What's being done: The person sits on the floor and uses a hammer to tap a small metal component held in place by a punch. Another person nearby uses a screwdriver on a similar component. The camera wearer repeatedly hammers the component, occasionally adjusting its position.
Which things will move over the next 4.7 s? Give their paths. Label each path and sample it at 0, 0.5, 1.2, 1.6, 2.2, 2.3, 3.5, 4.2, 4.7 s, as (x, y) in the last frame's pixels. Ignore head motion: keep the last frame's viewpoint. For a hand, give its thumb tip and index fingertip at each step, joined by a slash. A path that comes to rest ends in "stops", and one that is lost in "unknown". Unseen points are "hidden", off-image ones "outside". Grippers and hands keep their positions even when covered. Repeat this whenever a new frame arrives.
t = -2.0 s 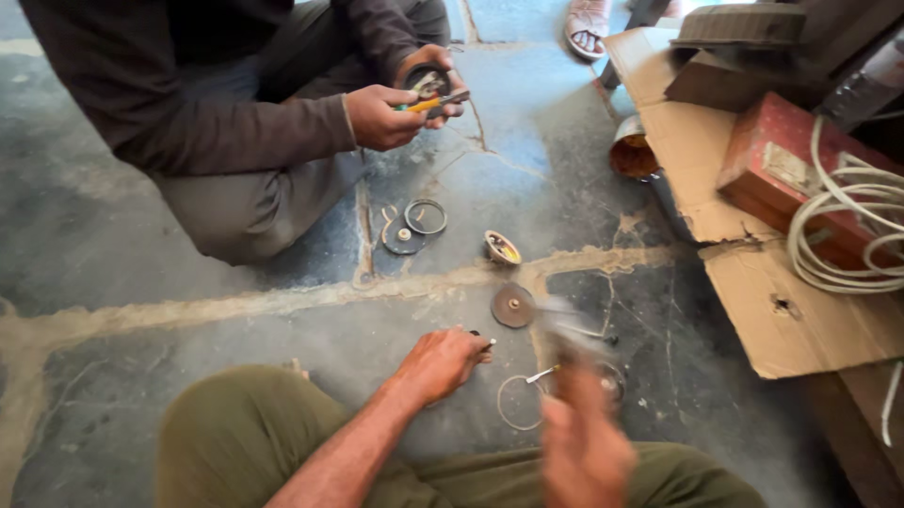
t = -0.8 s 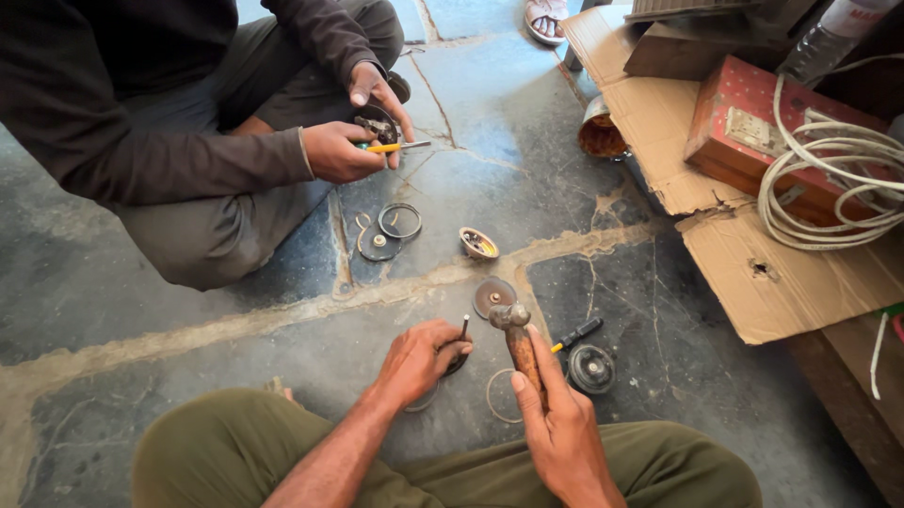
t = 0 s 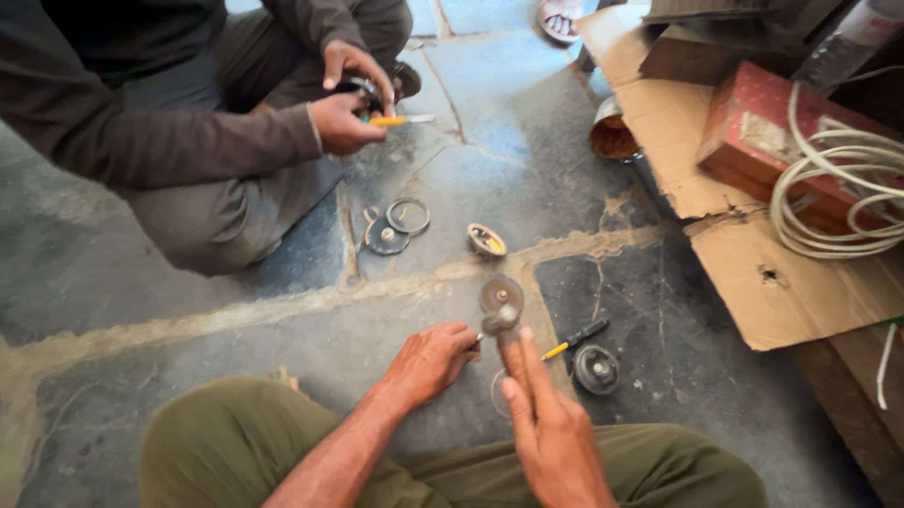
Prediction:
ball-peen hammer with wooden handle: (513, 360) (619, 374) (555, 353) (536, 356) (513, 361) (503, 372) (531, 359) (506, 363) (518, 370)
thin metal punch: (476, 341) (480, 343) (467, 325) (469, 330) (474, 334) (470, 335) (477, 338) hidden hidden
right hand: (508, 385)/(528, 331) (604, 395)/(642, 339) (543, 370)/(570, 323) (529, 375)/(551, 325) (510, 384)/(530, 329) (499, 391)/(515, 336) (523, 385)/(552, 326) (500, 382)/(520, 329) (515, 374)/(514, 347)

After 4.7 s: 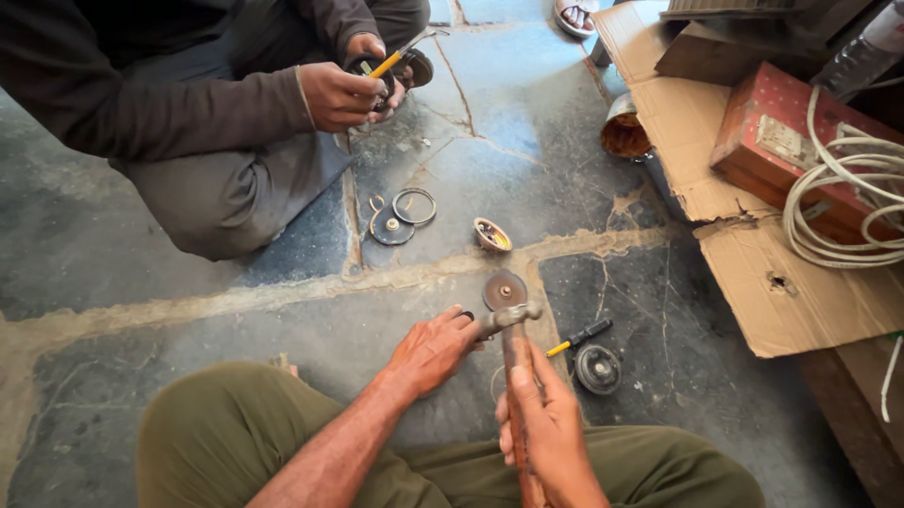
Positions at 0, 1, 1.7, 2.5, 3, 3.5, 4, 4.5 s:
ball-peen hammer with wooden handle: (518, 367) (545, 376) (545, 371) (606, 388) (550, 352) (541, 360) (534, 362) (524, 359)
thin metal punch: hidden (470, 313) (466, 320) (475, 326) (451, 302) (452, 307) (457, 313) (470, 324)
left hand: (477, 347)/(474, 335) (472, 330)/(464, 326) (469, 335)/(460, 327) (469, 339)/(467, 335) (460, 319)/(457, 318) (461, 324)/(456, 322) (462, 331)/(454, 329) (465, 339)/(464, 331)
right hand: (516, 371)/(515, 343) (556, 361)/(553, 328) (544, 367)/(552, 327) (545, 382)/(575, 322) (543, 363)/(557, 325) (537, 370)/(547, 326) (530, 374)/(542, 328) (521, 379)/(536, 326)

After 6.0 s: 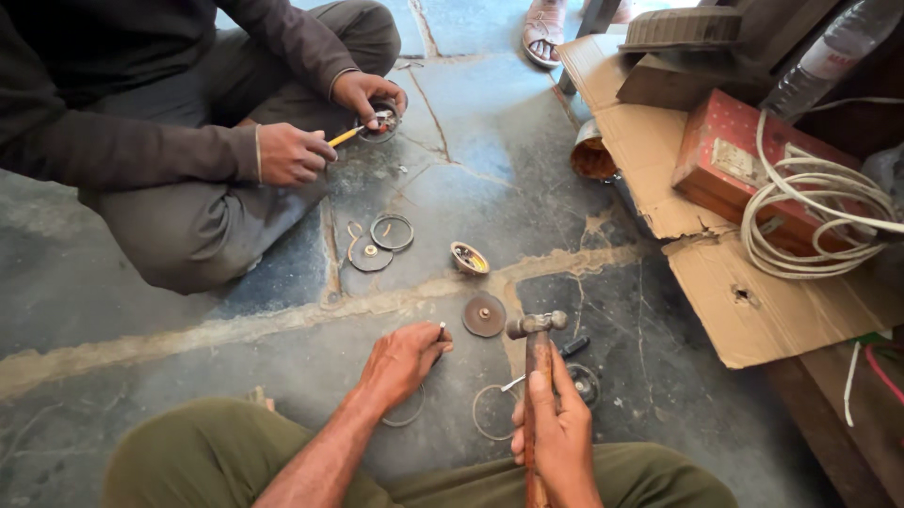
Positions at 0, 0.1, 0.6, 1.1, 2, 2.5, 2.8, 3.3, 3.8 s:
ball-peen hammer with wooden handle: (538, 378) (538, 377) (522, 375) (485, 369) (500, 373) (576, 382) (567, 393) (538, 370) (533, 364)
right hand: (536, 374)/(542, 340) (540, 376)/(542, 343) (519, 383)/(527, 345) (482, 393)/(503, 341) (497, 394)/(509, 356) (602, 367)/(574, 356) (591, 371)/(564, 370) (534, 380)/(547, 337) (525, 393)/(554, 335)

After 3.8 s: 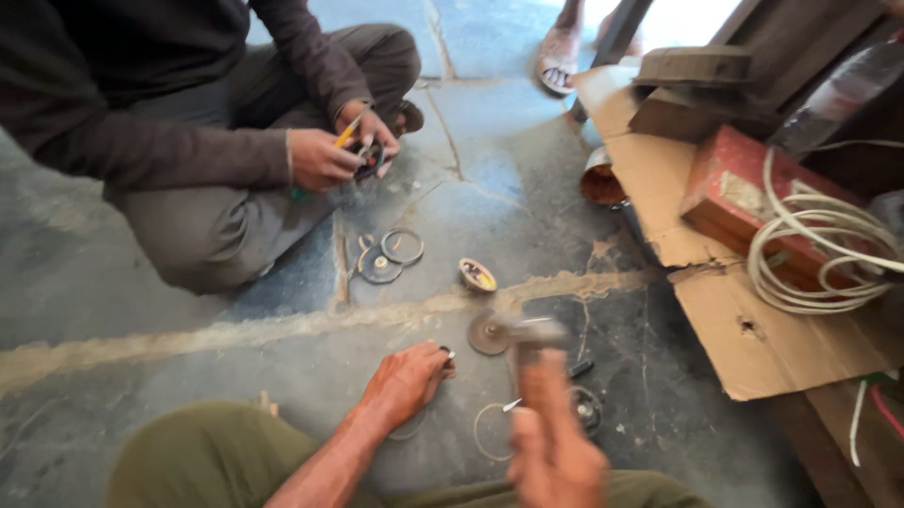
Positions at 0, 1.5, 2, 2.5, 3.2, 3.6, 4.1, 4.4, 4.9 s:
ball-peen hammer with wooden handle: (537, 384) (527, 399) (486, 381) (491, 374) (538, 389) (536, 390) (526, 393) (522, 394) (518, 393)
thin metal punch: (449, 358) (442, 352) (445, 357) (452, 357) (449, 339) (447, 347) (441, 346) (444, 353) (447, 355)
right hand: (527, 413)/(558, 356) (531, 392)/(536, 353) (480, 403)/(503, 348) (490, 400)/(514, 350) (536, 391)/(545, 360) (539, 388)/(546, 356) (527, 394)/(532, 357) (525, 393)/(531, 359) (520, 399)/(527, 360)

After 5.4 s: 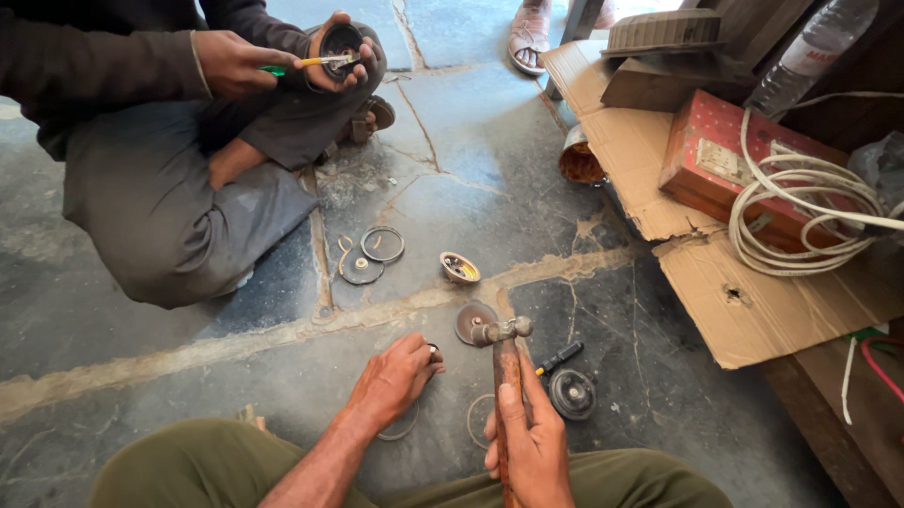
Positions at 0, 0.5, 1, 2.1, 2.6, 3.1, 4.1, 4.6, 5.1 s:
ball-peen hammer with wooden handle: (507, 382) (505, 382) (511, 381) (492, 374) (493, 381) (486, 384) (455, 386) (529, 375) (522, 381)
right hand: (506, 389)/(515, 348) (505, 391)/(512, 348) (507, 401)/(525, 343) (487, 402)/(508, 341) (491, 403)/(510, 344) (482, 409)/(500, 347) (457, 409)/(471, 356) (526, 379)/(538, 339) (524, 377)/(527, 343)

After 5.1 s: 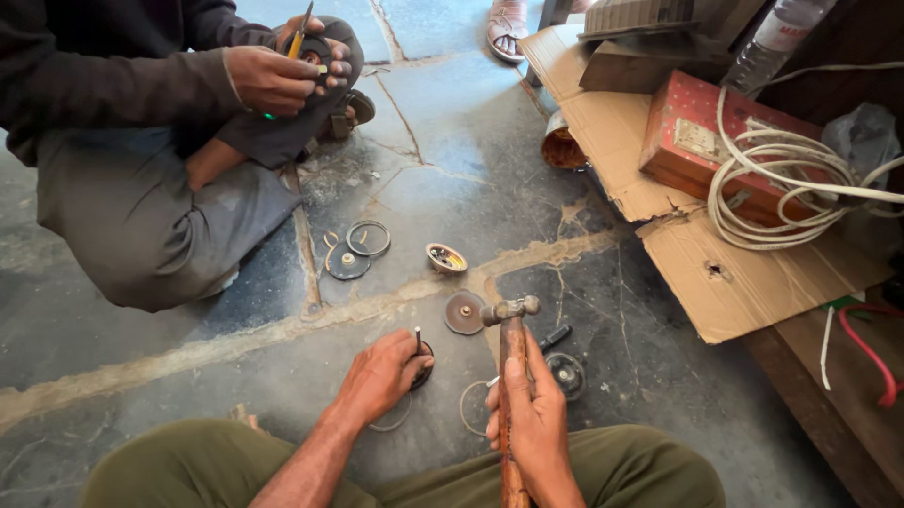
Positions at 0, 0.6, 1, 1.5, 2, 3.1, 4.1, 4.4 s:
ball-peen hammer with wooden handle: (513, 367) (481, 364) (525, 375) (470, 381) (513, 385) (503, 368) (475, 370) (481, 366)
thin metal punch: (418, 340) (432, 353) (440, 355) (432, 346) (424, 336) (427, 349) (434, 353) hidden
round metal housing with inner contacts: (418, 370) (427, 370) (432, 373) (425, 373) (419, 373) (419, 375) (423, 378) (420, 395)
right hand: (514, 363)/(516, 329) (481, 393)/(499, 336) (516, 409)/(533, 346) (472, 403)/(481, 357) (520, 367)/(518, 338) (501, 374)/(505, 336) (470, 394)/(488, 338) (482, 396)/(498, 348)

